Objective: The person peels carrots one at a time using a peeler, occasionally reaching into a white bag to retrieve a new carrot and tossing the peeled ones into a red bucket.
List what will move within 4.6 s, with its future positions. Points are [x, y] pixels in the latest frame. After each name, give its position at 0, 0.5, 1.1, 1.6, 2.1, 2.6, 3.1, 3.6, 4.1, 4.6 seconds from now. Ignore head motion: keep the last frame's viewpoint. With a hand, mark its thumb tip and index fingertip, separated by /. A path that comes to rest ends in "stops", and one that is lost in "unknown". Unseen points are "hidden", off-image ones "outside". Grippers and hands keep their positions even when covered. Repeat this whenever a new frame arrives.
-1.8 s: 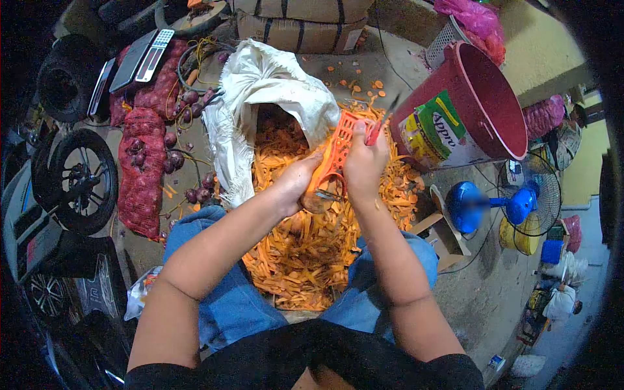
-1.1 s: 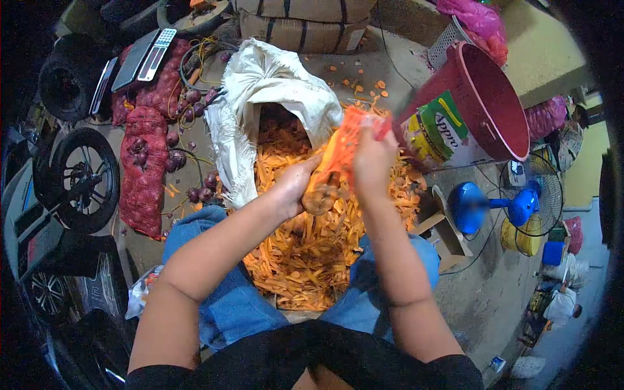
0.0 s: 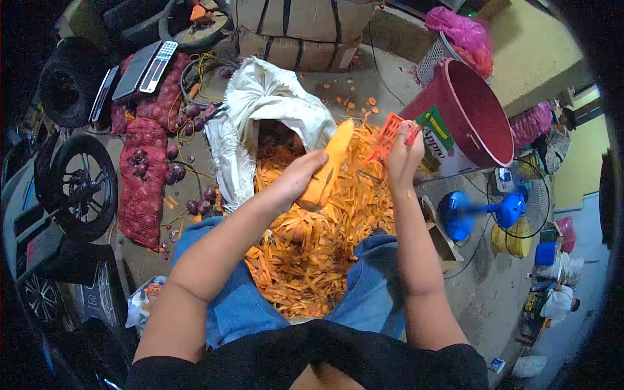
large carrot with a dark crack: [328, 166] [328, 176] [345, 205] [321, 178] [329, 179] [333, 186] [317, 145] [322, 143] [301, 141] [326, 145]
orange plastic peeler: [384, 143] [345, 160] [383, 143] [351, 151] [338, 162] [396, 139] [353, 162] [347, 174] [329, 191] [344, 177]
red-handled knife: [415, 132] [384, 141] [406, 134] [389, 133] [368, 140] [436, 130] [363, 131] [348, 143] [333, 156] [364, 128]
left hand: [327, 158]/[336, 162] [325, 159]/[341, 168] [338, 191]/[349, 202] [318, 163]/[334, 172] [326, 156]/[343, 167] [334, 179]/[340, 182] [327, 156]/[318, 150] [328, 157]/[311, 151] [312, 137]/[312, 135] [311, 143]/[316, 134]
right hand: [406, 124]/[402, 125] [368, 134]/[359, 141] [400, 128]/[397, 135] [372, 129]/[367, 133] [358, 134]/[357, 144] [417, 126]/[410, 130] [361, 140]/[364, 140] [353, 155]/[353, 147] [324, 169]/[320, 167] [347, 137]/[339, 136]

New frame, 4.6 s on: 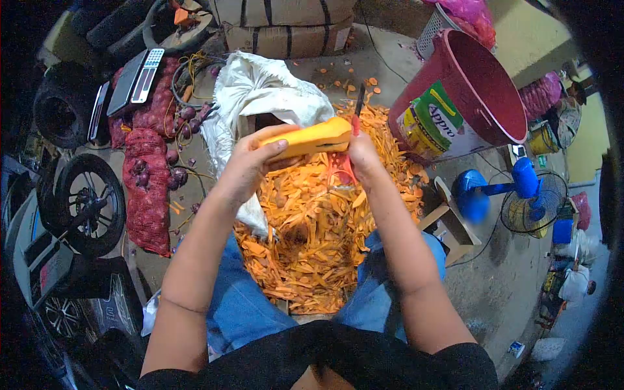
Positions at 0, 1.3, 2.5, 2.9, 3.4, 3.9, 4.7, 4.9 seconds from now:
large carrot with a dark crack: [307, 139] [314, 153] [310, 146] [309, 152] [316, 163] [313, 153] stops
orange plastic peeler: [340, 170] [344, 160] [342, 183] [342, 172] [375, 162] [360, 169] [341, 183] [340, 184]
red-handled knife: [358, 112] [342, 127] [321, 149] [335, 141] [349, 138] [366, 136] [338, 152] [339, 151]
left hand: [287, 141]/[296, 128] [323, 182]/[320, 172] [322, 167]/[319, 160] [321, 177]/[321, 167] [320, 201]/[319, 179] [328, 185]/[324, 160] [320, 171]/[309, 146] [324, 176]/[310, 160]
right hand: [339, 125]/[331, 125] [351, 141]/[356, 144] [341, 159]/[347, 152] [346, 145]/[352, 144] [373, 159]/[375, 152] [360, 141]/[361, 141] [349, 162]/[353, 158] [337, 161]/[349, 157]

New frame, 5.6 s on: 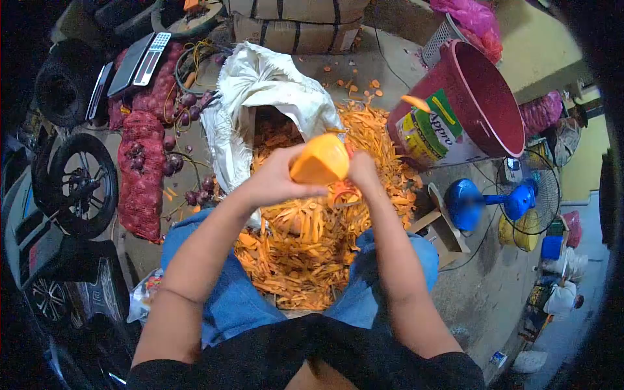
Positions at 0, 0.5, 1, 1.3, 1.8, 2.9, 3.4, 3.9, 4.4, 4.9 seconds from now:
large carrot with a dark crack: [319, 161] [300, 135] [295, 116] [303, 119] [318, 194] hidden hidden hidden hidden hidden
tapered carrot: hidden hidden hidden hidden hidden hidden hidden hidden [268, 131] [317, 142]
orange plastic peeler: [342, 188] [351, 182] [336, 187] [358, 175] [477, 166] [437, 145] [399, 138] [389, 127] [393, 136] [390, 146]
red-handled knife: [349, 149] [357, 131] [351, 138] [387, 129] [513, 167] [471, 131] [427, 112] [416, 100] [422, 113] [424, 129]
left hand: [326, 194]/[329, 156] [295, 138]/[280, 110] [284, 119]/[267, 98] [293, 125]/[275, 99] [308, 204]/[313, 182] [258, 149]/[253, 151] [271, 125]/[266, 124] [267, 120]/[264, 122] [263, 120]/[272, 125] [314, 124]/[327, 134]
right hand: [348, 162]/[351, 164] [345, 152]/[347, 158] [331, 159]/[336, 171] [360, 142]/[358, 150] [497, 151]/[489, 148] [451, 123]/[444, 121] [409, 113]/[406, 115] [399, 104]/[399, 108] [405, 111]/[402, 113] [409, 119]/[398, 120]

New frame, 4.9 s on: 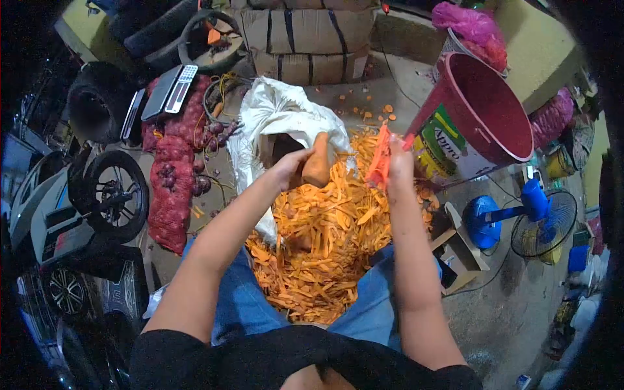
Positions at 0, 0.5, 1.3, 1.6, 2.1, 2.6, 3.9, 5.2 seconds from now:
tapered carrot: [317, 161] [321, 190] [319, 203] [319, 187] [322, 191] [324, 194] [338, 205] [320, 188]
orange plastic peeler: [379, 159] [335, 173] [343, 158] [339, 164] [334, 170] [335, 169] [398, 150] [368, 153]
red-handled knife: [409, 139] [371, 139] [373, 141] [373, 144] [368, 147] [370, 146] [429, 141] [401, 133]
left hand: [313, 145]/[325, 153] [315, 171]/[336, 175] [314, 182]/[330, 190] [313, 172]/[331, 181] [316, 172]/[334, 180] [319, 172]/[335, 183] [335, 191]/[347, 197] [316, 171]/[330, 179]
right hand: [394, 132]/[385, 135] [351, 145]/[345, 158] [364, 134]/[358, 142] [357, 140]/[351, 149] [355, 141]/[352, 149] [361, 139]/[359, 145] [414, 134]/[408, 141] [377, 129]/[374, 132]

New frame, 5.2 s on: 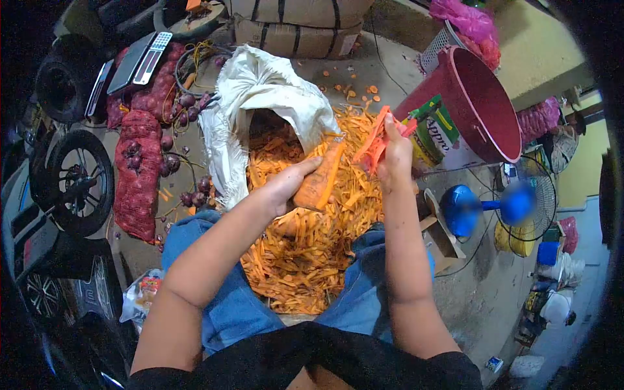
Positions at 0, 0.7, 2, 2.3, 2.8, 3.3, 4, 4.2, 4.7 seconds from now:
tapered carrot: [320, 177] [327, 188] [334, 194] [331, 200] [319, 188] [318, 190] [327, 196] [324, 185] [332, 204]
orange plastic peeler: [374, 141] [335, 164] [378, 141] [395, 133] [325, 164] [329, 167] [359, 143] [396, 135] [399, 136]
red-handled knife: [413, 124] [376, 135] [416, 128] [429, 129] [369, 133] [373, 136] [398, 125] [439, 130] [437, 129]
left hand: [318, 158]/[331, 167] [326, 159]/[342, 167] [331, 170]/[344, 183] [330, 180]/[340, 189] [316, 160]/[331, 167] [321, 160]/[337, 172] [324, 163]/[340, 176] [319, 166]/[333, 179] [328, 181]/[339, 191]
right hand: [388, 116]/[382, 118] [353, 128]/[354, 133] [397, 120]/[394, 125] [413, 121]/[410, 125] [344, 127]/[343, 131] [358, 128]/[354, 132] [382, 119]/[379, 122] [415, 119]/[410, 119] [419, 122]/[414, 127]

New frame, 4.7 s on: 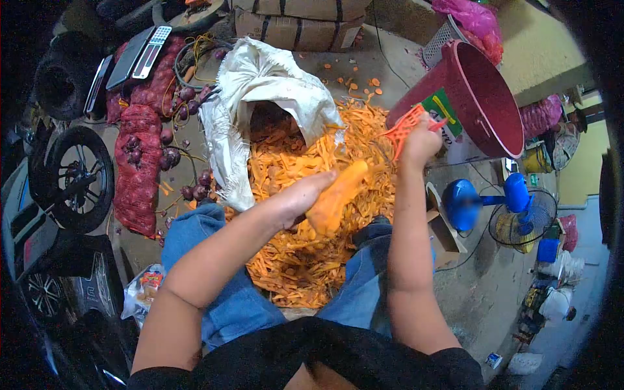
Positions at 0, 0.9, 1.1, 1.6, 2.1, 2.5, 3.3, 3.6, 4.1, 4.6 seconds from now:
tapered carrot: [336, 197] [325, 182] [333, 185] [331, 184] [337, 192] [330, 189] [316, 135] [320, 148] [323, 134] [319, 147]
orange plastic peeler: [404, 129] [345, 143] [404, 128] [401, 128] [399, 128] [364, 134] [342, 173] [350, 180] [327, 178] [333, 174]
red-handled knife: [442, 123] [385, 121] [446, 124] [439, 124] [435, 123] [402, 119] [340, 132] [347, 137] [349, 117] [349, 123]
left hand: [333, 174]/[344, 183] [328, 156]/[343, 168] [335, 166]/[347, 180] [330, 164]/[343, 176] [336, 167]/[347, 182] [328, 162]/[343, 178] [319, 152]/[312, 131] [332, 165]/[327, 144] [322, 136]/[324, 119] [314, 171]/[314, 141]
right hand: [424, 115]/[419, 120] [369, 114]/[366, 119] [425, 113]/[419, 118] [421, 111]/[415, 115] [418, 116]/[414, 119] [385, 109]/[383, 114] [339, 149]/[343, 151] [343, 153]/[346, 153] [325, 127]/[312, 122] [332, 128]/[330, 130]

